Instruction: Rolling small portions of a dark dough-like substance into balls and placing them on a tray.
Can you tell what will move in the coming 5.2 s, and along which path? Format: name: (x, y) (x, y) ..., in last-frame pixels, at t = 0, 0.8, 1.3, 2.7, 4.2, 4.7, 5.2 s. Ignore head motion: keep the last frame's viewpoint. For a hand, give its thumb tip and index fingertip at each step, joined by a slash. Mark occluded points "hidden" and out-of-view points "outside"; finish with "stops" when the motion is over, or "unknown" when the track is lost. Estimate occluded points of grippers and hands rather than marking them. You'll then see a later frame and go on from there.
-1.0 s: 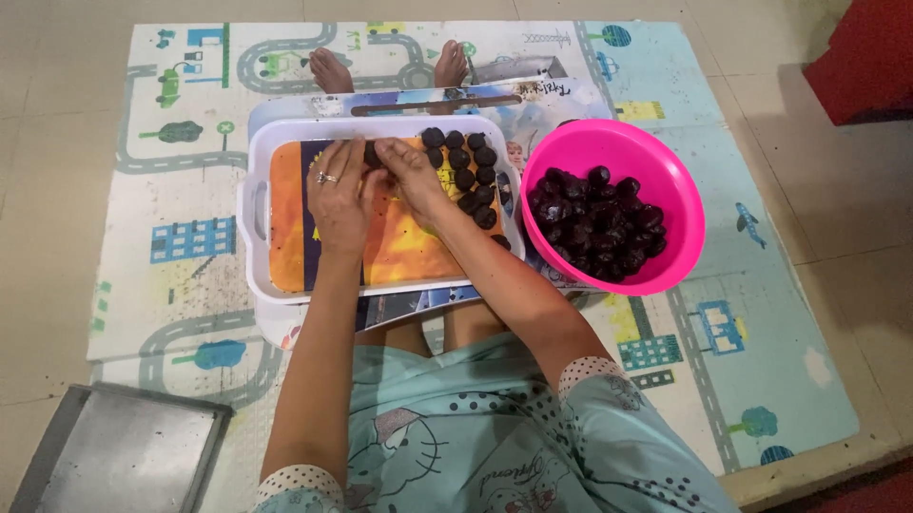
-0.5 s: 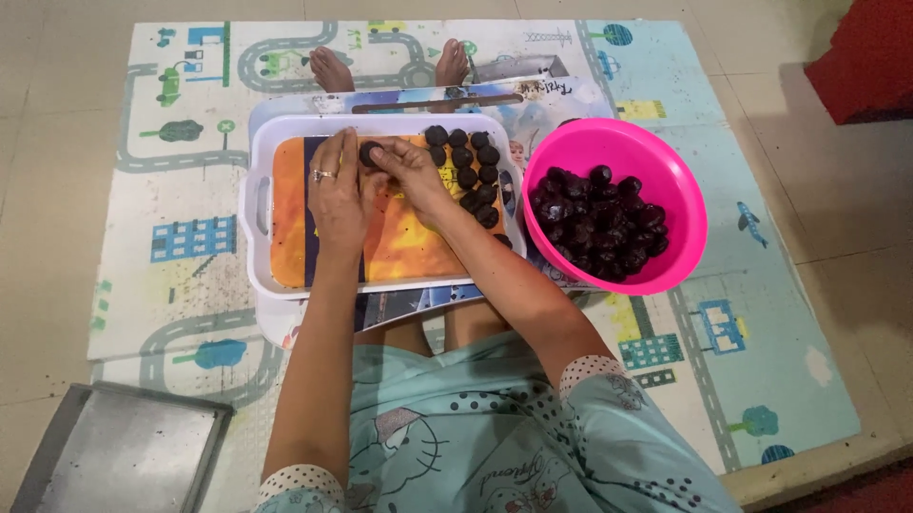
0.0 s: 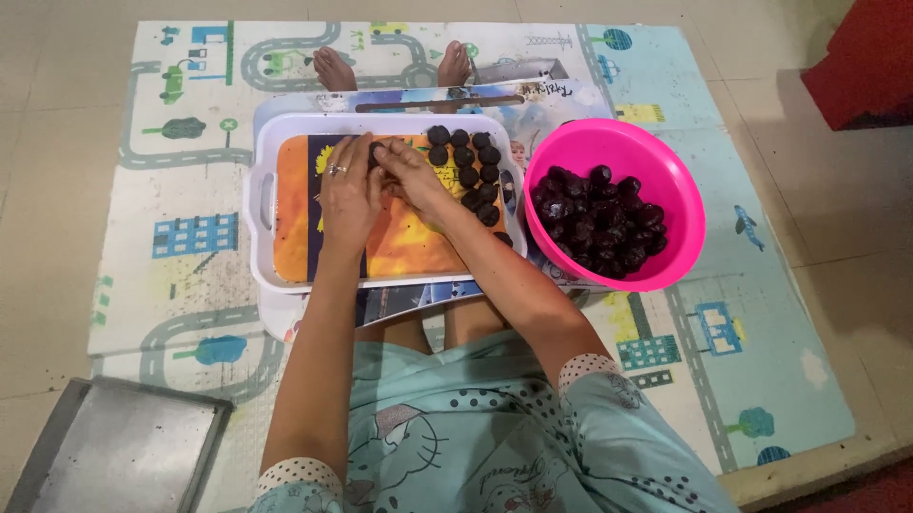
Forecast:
dark dough ball: (375, 152) (511, 96) (447, 175) stops
dark dough ball: hidden (325, 179) (330, 194) hidden (350, 164) (393, 139) (396, 144)
left hand: (378, 168)/(370, 136) (331, 199)/(316, 168) (343, 203)/(326, 186) (323, 160)/(327, 148) (348, 177)/(341, 137) (348, 170)/(351, 142) (352, 172)/(354, 148)
right hand: (377, 148)/(370, 155) (501, 112)/(521, 84) (448, 171)/(444, 159) (360, 190)/(341, 173) (355, 175)/(350, 159) (401, 123)/(382, 126) (393, 124)/(383, 135)

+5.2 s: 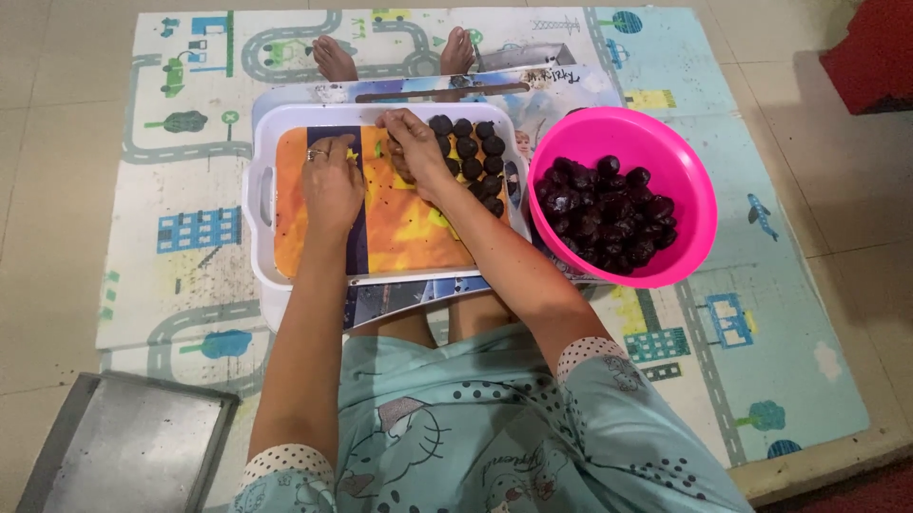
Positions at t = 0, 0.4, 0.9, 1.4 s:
dark dough ball: (395, 135) (397, 140) (379, 145) (361, 150)
left hand: (350, 164)/(352, 139) (350, 163)/(353, 141) (374, 164)/(365, 142) (375, 166)/(361, 142)
right hand: (391, 114)/(381, 125) (375, 133)/(373, 137) (364, 140)/(361, 133) (366, 143)/(356, 135)

